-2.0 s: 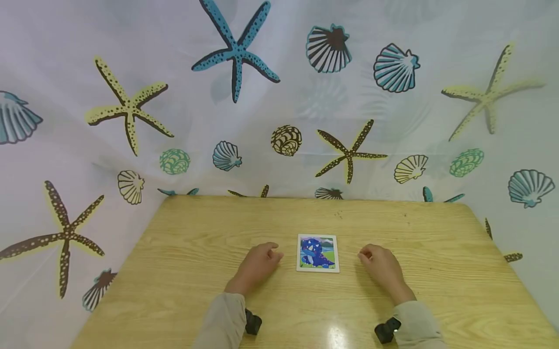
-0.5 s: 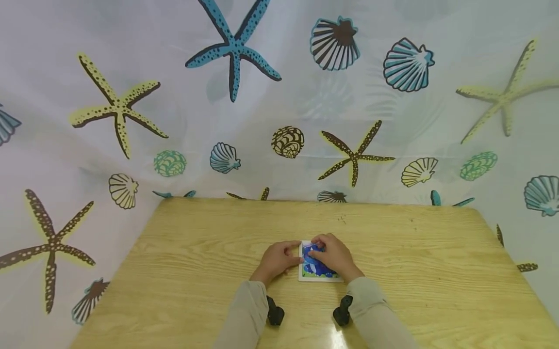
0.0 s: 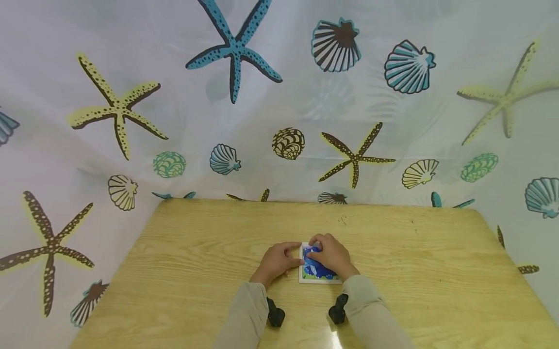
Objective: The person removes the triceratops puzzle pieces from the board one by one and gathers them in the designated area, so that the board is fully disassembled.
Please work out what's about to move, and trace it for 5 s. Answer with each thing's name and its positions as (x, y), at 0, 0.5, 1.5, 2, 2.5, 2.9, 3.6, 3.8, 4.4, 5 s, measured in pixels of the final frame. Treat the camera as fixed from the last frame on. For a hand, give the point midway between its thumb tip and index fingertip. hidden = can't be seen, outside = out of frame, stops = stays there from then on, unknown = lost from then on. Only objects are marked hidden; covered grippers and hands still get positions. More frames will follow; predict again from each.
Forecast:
blue and pale purple corner puzzle piece: (309, 251) (309, 251) (310, 251) (318, 245) (351, 243) (357, 249) stops
right hand: (291, 242) (291, 242) (293, 237) (303, 232) (332, 233) (338, 237) (338, 236) (325, 235) (301, 241) (295, 245)

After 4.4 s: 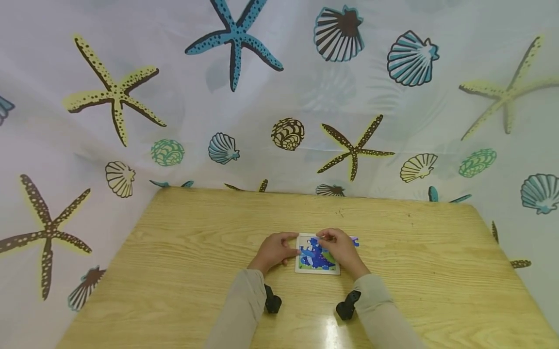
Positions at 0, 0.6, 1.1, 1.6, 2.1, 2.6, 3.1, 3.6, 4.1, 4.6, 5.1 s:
blue edge puzzle piece with white horn: (315, 242) (315, 242) (316, 241) (316, 242) (316, 241) (317, 241) (331, 235) (370, 239) stops
right hand: (299, 232) (293, 236) (293, 238) (293, 236) (295, 232) (298, 230) (316, 223) (349, 226) (348, 228) (349, 228) (346, 224)

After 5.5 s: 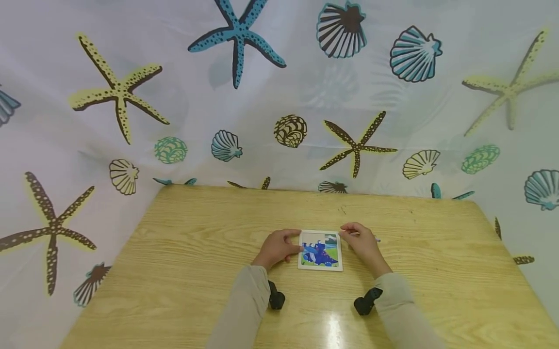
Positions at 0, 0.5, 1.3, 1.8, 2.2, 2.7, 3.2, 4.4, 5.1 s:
sky and mountain corner puzzle piece: (331, 239) (331, 239) (331, 240) (332, 238) (332, 237) (341, 236) (364, 232) (387, 242) (387, 242)
right hand: (320, 224) (312, 231) (311, 232) (311, 231) (311, 231) (322, 224) (342, 222) (365, 229) (366, 229)

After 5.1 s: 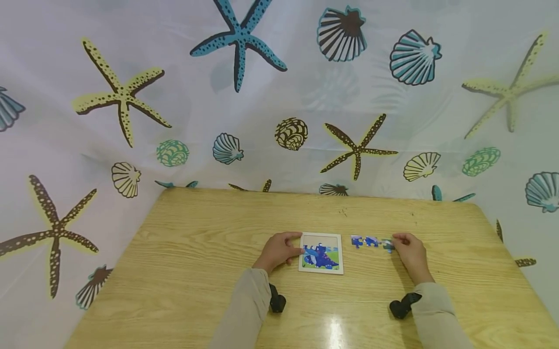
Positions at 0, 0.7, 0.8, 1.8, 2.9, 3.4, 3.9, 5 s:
light blue edge puzzle piece: (310, 252) (310, 252) (310, 252) (310, 252) (311, 251) (312, 248) (345, 247) (359, 258)
right hand: (367, 231) (345, 225) (340, 225) (296, 241) (297, 240) (299, 236) (327, 236) (341, 243)

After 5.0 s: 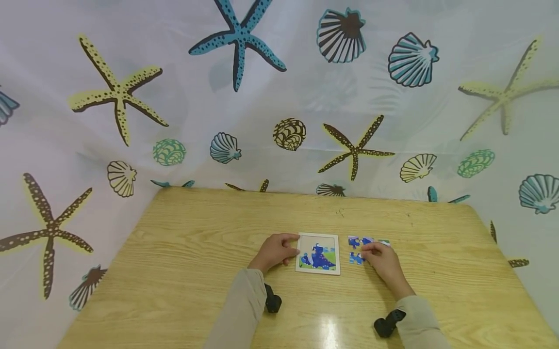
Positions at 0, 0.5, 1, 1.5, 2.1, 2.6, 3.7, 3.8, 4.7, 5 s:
dark blue center puzzle piece: (318, 253) (318, 253) (318, 253) (318, 253) (318, 253) (318, 251) (319, 250) (321, 250) (371, 253) (374, 257)
right hand: (339, 243) (340, 242) (318, 237) (304, 238) (299, 242) (300, 242) (302, 238) (303, 237) (351, 238) (352, 241)

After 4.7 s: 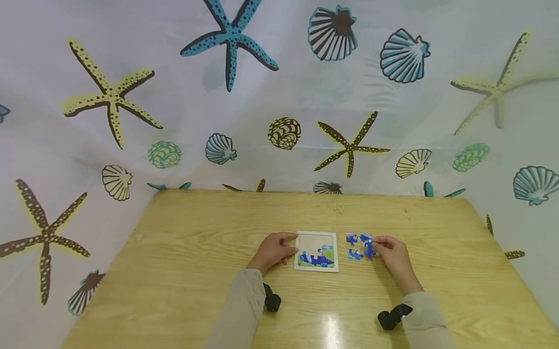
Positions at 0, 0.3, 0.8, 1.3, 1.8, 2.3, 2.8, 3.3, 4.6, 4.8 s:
right hand: (349, 236) (349, 238) (349, 239) (344, 236) (323, 234) (307, 238) (303, 241) (303, 243) (308, 237) (314, 236)

